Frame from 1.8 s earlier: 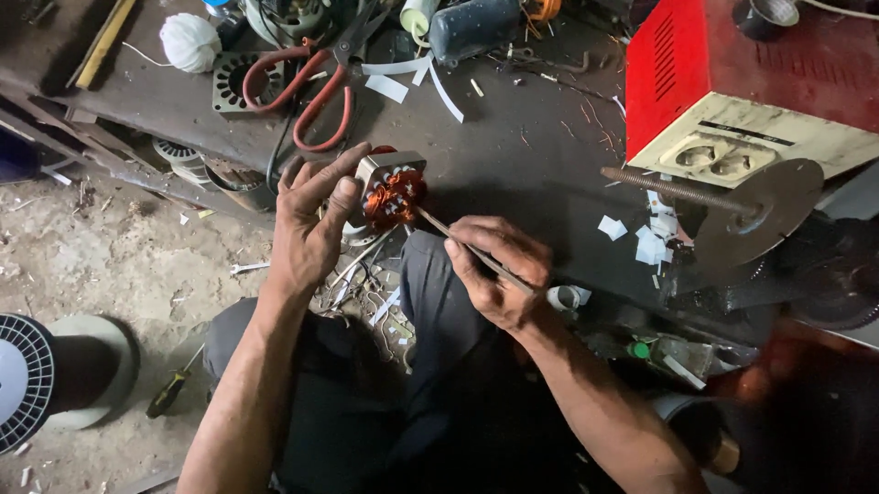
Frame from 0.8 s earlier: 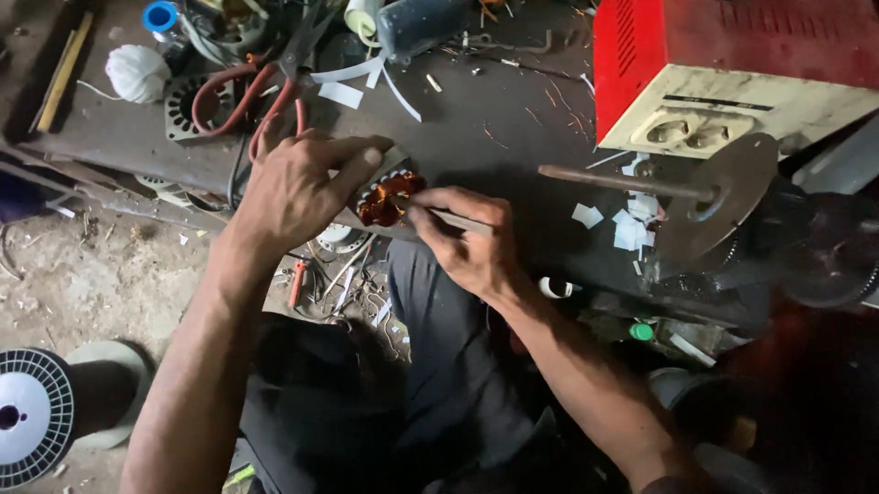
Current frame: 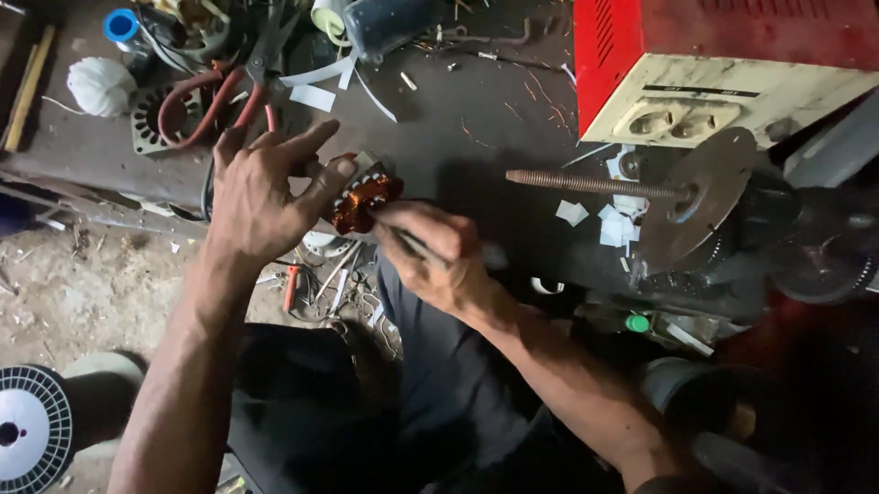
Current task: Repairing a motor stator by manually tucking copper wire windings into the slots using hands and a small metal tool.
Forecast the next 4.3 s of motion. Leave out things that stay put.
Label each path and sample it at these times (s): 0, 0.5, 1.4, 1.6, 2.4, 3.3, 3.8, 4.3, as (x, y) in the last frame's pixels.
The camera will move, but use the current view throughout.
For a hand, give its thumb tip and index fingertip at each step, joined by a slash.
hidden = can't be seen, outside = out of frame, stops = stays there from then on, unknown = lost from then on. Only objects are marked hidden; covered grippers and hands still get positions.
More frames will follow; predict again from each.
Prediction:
thin flat metal tool: (412, 242) (427, 234) (422, 230) (410, 243) (425, 226) (421, 232) (420, 247) (419, 258)
left hand: (353, 165)/(335, 124) (347, 164)/(362, 146) (332, 179)/(322, 134) (337, 187)/(335, 134) (337, 174)/(345, 151) (326, 145)/(329, 159) (317, 185)/(311, 185) (297, 185)/(311, 178)
right hand: (385, 223)/(385, 223) (400, 227)/(396, 220) (392, 219)/(385, 219) (376, 223)/(373, 226) (384, 214)/(377, 213) (384, 223)/(377, 221) (388, 242)/(387, 240) (391, 242)/(384, 236)

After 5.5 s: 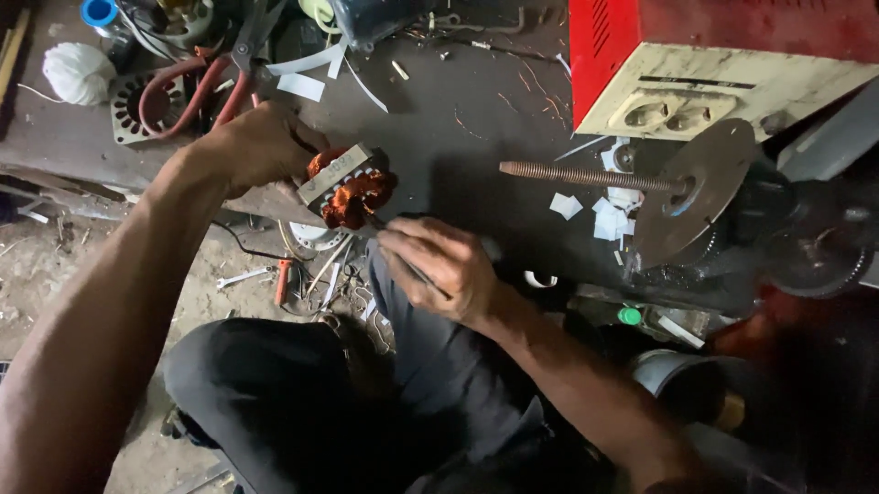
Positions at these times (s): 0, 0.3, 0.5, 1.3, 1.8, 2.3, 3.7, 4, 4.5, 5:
motor stator with copper windings: (347, 184) (346, 184) (346, 182) (345, 183) (346, 184) (367, 187) (375, 171) (351, 184) stops
thin flat metal tool: (412, 261) (416, 230) (415, 235) (413, 242) (416, 260) hidden hidden (353, 269) (363, 266) hidden
left hand: (314, 173)/(335, 164) (311, 171)/(330, 160) (315, 167)/(334, 158) (319, 169)/(338, 159) (322, 169)/(332, 159) (298, 164)/(307, 164) (316, 158)/(321, 167) (240, 174)/(250, 165) (165, 323)/(169, 315) (175, 317)/(175, 317)
right hand: (390, 256)/(374, 240) (384, 222)/(383, 210) (388, 223)/(384, 215) (392, 234)/(385, 225) (397, 257)/(386, 250) (369, 260)/(377, 230) (358, 253)/(350, 227) (330, 253)/(345, 238) (342, 235)/(343, 217) (450, 435)/(450, 424)

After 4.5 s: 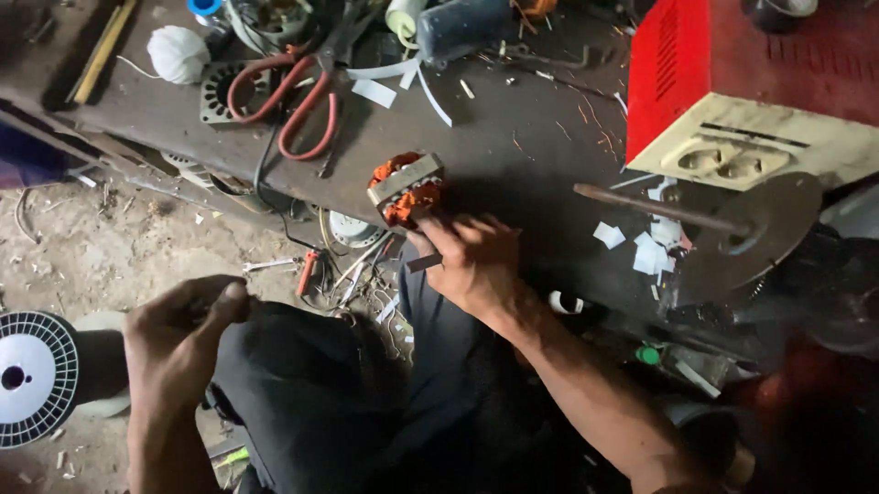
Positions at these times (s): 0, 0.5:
right hand: (411, 231)/(413, 214) (468, 444)/(469, 433)

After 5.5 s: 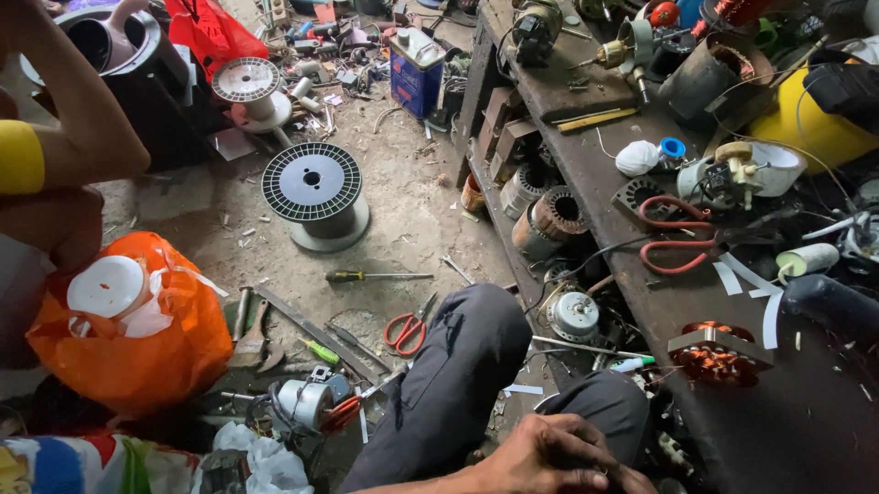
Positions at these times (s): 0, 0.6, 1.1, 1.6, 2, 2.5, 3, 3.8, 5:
motor stator with copper windings: (718, 353) (718, 353) (718, 353) (718, 353) (718, 353) (749, 357) (734, 350) (729, 349) (722, 346)
small white insulation paper piece: hidden hidden hidden hidden (770, 438) (771, 407) hidden hidden hidden
left hand: (602, 482)/(611, 463) (601, 480)/(591, 453) (600, 468)/(600, 456) (633, 451)/(630, 453) (692, 327)/(810, 364) (727, 341)/(802, 351) (702, 333)/(779, 331) (697, 339)/(777, 332) (680, 332)/(770, 333)

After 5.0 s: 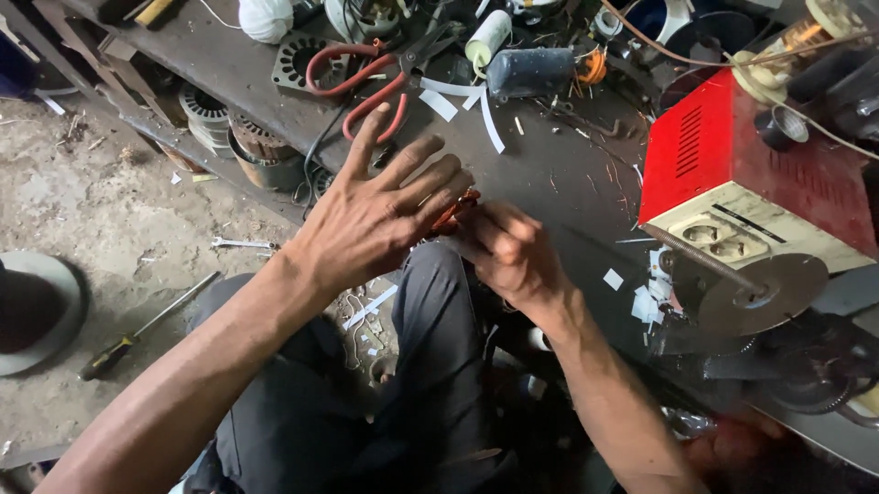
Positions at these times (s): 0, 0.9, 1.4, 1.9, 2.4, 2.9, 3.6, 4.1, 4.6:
left hand: (412, 222)/(474, 175) (403, 216)/(473, 172) (416, 216)/(468, 176) (405, 208)/(464, 172) (404, 214)/(469, 173) (422, 208)/(469, 165) (438, 209)/(483, 165) (441, 212)/(485, 171) (452, 224)/(481, 172)
right hand: (444, 236)/(453, 224) (445, 238)/(459, 230) (449, 238)/(471, 242) (475, 243)/(494, 252) (480, 225)/(507, 233) (479, 215)/(483, 231) (461, 242)/(461, 209) (466, 249)/(462, 229) (482, 247)/(479, 229)

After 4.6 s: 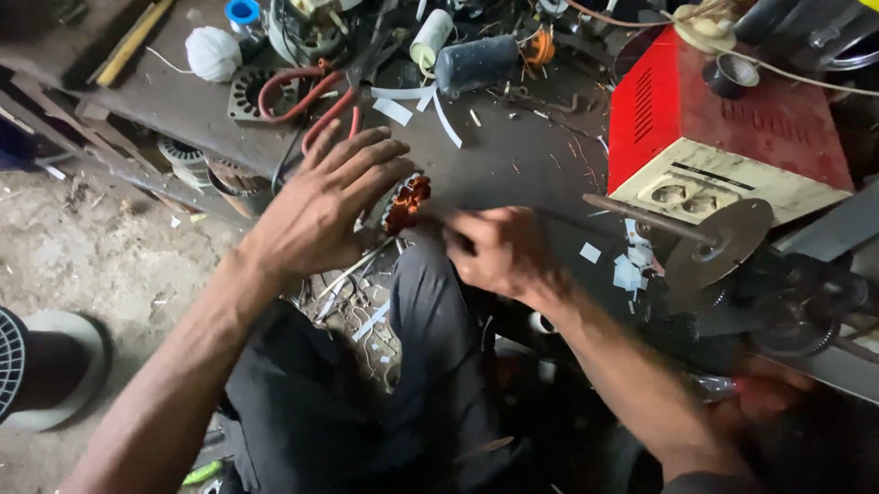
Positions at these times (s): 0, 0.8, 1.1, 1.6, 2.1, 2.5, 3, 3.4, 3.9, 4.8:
motor stator with copper windings: (400, 203) (403, 200) (407, 203) (401, 187) (398, 184) (394, 182) (400, 191) (399, 187) (417, 187) (407, 185)
left hand: (398, 218)/(413, 164) (401, 210)/(411, 184) (406, 215)/(430, 187) (395, 205)/(412, 195) (404, 214)/(398, 210) (402, 203)/(396, 206) (395, 203)/(394, 212) (402, 207)/(392, 209) (398, 214)/(418, 164) (396, 208)/(413, 194)
right hand: (433, 235)/(430, 219) (428, 232)/(433, 216) (394, 231)/(409, 191) (401, 223)/(412, 213) (392, 230)/(399, 216) (412, 224)/(419, 219) (394, 227)/(416, 224) (414, 222)/(418, 215) (449, 222)/(409, 206) (405, 224)/(424, 213)

